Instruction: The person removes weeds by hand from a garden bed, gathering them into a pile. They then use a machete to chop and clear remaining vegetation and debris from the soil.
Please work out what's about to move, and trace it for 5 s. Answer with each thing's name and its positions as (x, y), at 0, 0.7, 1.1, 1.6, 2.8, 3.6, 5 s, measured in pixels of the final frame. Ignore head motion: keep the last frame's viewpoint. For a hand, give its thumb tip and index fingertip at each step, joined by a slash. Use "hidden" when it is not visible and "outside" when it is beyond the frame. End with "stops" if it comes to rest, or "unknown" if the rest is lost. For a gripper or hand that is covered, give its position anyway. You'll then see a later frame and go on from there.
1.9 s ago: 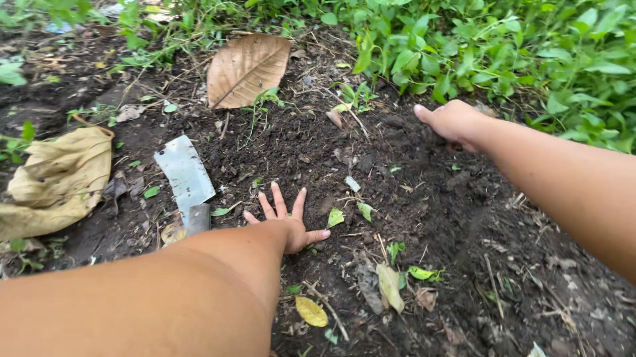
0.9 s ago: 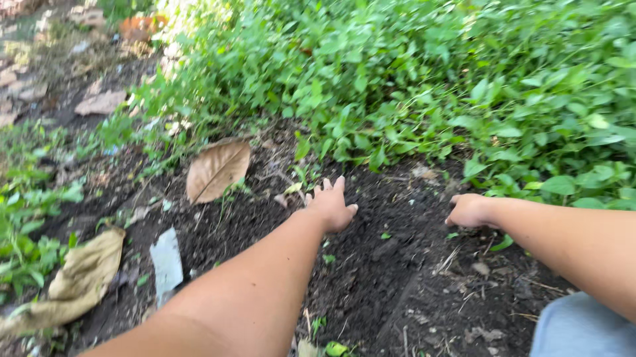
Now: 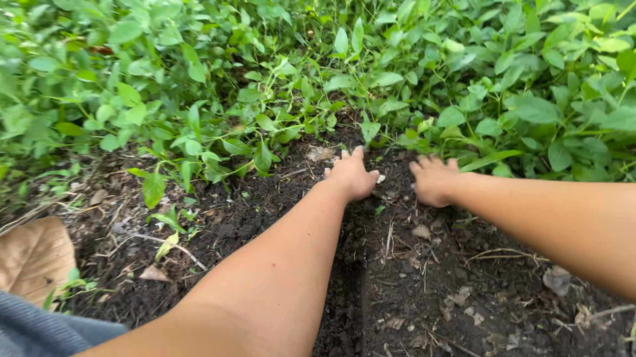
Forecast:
bunch of green leafy weeds: hidden (465, 201) (419, 207) (399, 211) (476, 190) (495, 184) (506, 190)
left hand: (377, 176)/(358, 147) (364, 199)/(353, 167) (368, 201)/(357, 166) stops
right hand: (411, 186)/(412, 160) (435, 160)/(443, 163) (400, 180)/(411, 173) (388, 203)/(414, 215) (436, 159)/(440, 148) (451, 150)/(461, 137) (499, 169)/(500, 161)

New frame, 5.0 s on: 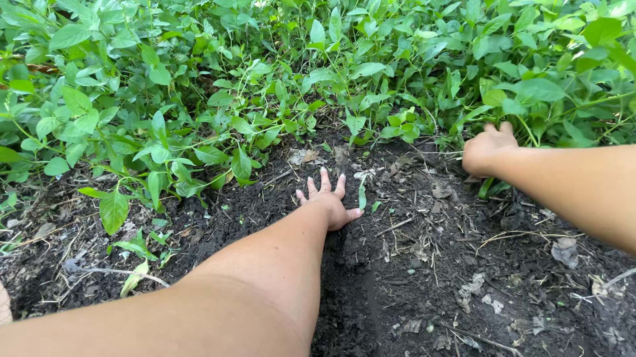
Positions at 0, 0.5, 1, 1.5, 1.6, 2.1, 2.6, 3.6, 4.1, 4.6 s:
bunch of green leafy weeds: (487, 185) (479, 184) (478, 181) (432, 186) (434, 178) (495, 178) (445, 173) (514, 173) (520, 190) (422, 178)
right hand: (478, 165)/(476, 158) (466, 162)/(467, 161) (460, 166)/(462, 163) (395, 180)/(409, 173) (423, 173)/(425, 163) (475, 152)/(464, 133) (406, 180)/(426, 183) (510, 154)/(510, 151) (489, 166)/(509, 168) (372, 191)/(369, 178)

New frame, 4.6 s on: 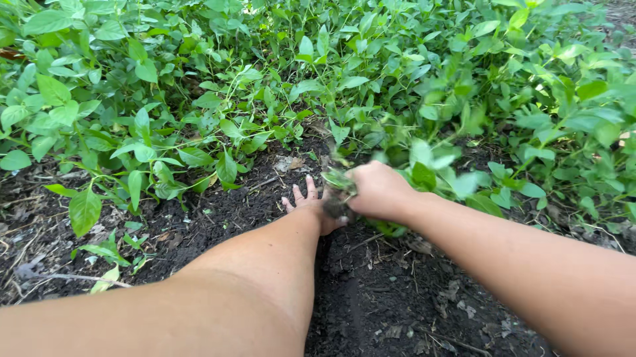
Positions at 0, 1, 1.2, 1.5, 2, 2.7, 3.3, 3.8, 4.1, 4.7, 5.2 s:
bunch of green leafy weeds: (402, 188) (471, 182) (466, 182) (431, 200) (440, 197) (432, 188) (429, 192) (410, 203) (453, 200) (456, 186) (439, 196)
right hand: (355, 201)/(352, 188) (449, 161)/(457, 154) (450, 157)/(457, 154) (412, 176)/(423, 174) (415, 169)/(421, 164) (419, 162)/(425, 159) (416, 161)/(426, 160) (381, 181)/(398, 172) (438, 168)/(429, 154) (440, 157)/(446, 157) (410, 161)/(424, 158)

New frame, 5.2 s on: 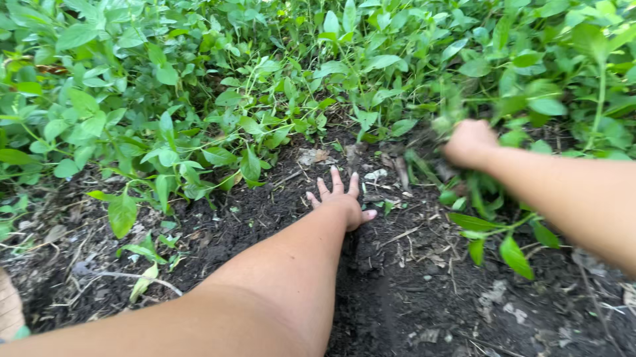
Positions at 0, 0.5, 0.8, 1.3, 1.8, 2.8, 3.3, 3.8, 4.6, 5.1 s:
bunch of green leafy weeds: (479, 186) (450, 232) (452, 223) (540, 208) (548, 203) (520, 193) (525, 192) (531, 188) (516, 186) (586, 178)
right hand: (445, 148)/(461, 144) (433, 244)/(431, 238) (446, 205)/(444, 193) (527, 172)/(537, 167) (527, 169)/(541, 167) (503, 160)/(508, 156) (507, 159)/(515, 157) (511, 150)/(531, 146) (501, 151)/(510, 147) (574, 146)/(586, 146)

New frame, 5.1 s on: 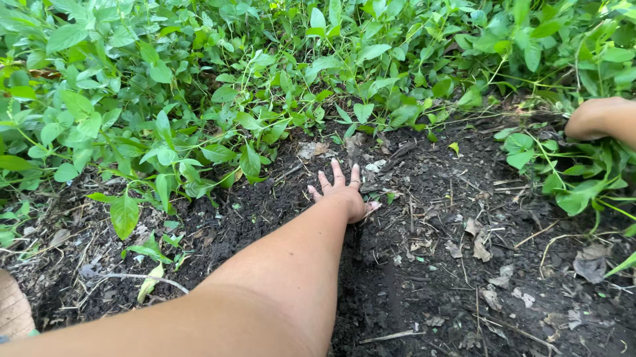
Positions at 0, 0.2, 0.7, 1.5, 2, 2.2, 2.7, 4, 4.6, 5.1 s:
bunch of green leafy weeds: (588, 164) (571, 159) (511, 193) outside outside outside (577, 224) (548, 222) (632, 188) outside
right hand: (576, 132)/(589, 131) (562, 130)/(576, 125) (489, 156)/(514, 153) (625, 153)/(624, 125) (630, 169)/(635, 157) (626, 168)/outside (568, 176)/(596, 184) (526, 212)/(531, 207) (604, 162)/(613, 154) (626, 141)/(626, 118)

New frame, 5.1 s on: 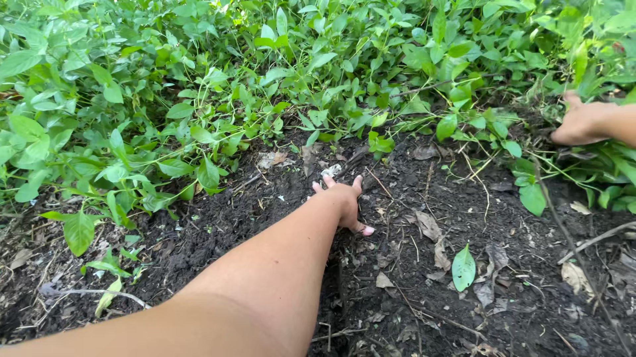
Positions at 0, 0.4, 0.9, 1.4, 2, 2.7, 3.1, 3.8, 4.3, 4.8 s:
bunch of green leafy weeds: (586, 157) (582, 152) (563, 164) (436, 170) (391, 185) outside hidden outside stops
left hand: (371, 237)/(359, 174) (371, 237)/(357, 174) (366, 238)/(353, 174) (392, 182)/(379, 177) (372, 105)/(363, 120) outside outside (279, 106)/(263, 123) (386, 174)/(351, 179) (417, 202)/(375, 213)
right hand: (563, 135)/(562, 113) (545, 125)/(556, 123) (529, 132)/(531, 134) (412, 130)/(424, 136) (354, 134)/(346, 146) (351, 319)/(340, 266) (300, 332)/(290, 279) (534, 202)/(521, 186) (502, 149)/(485, 138) (468, 155)/(468, 148)

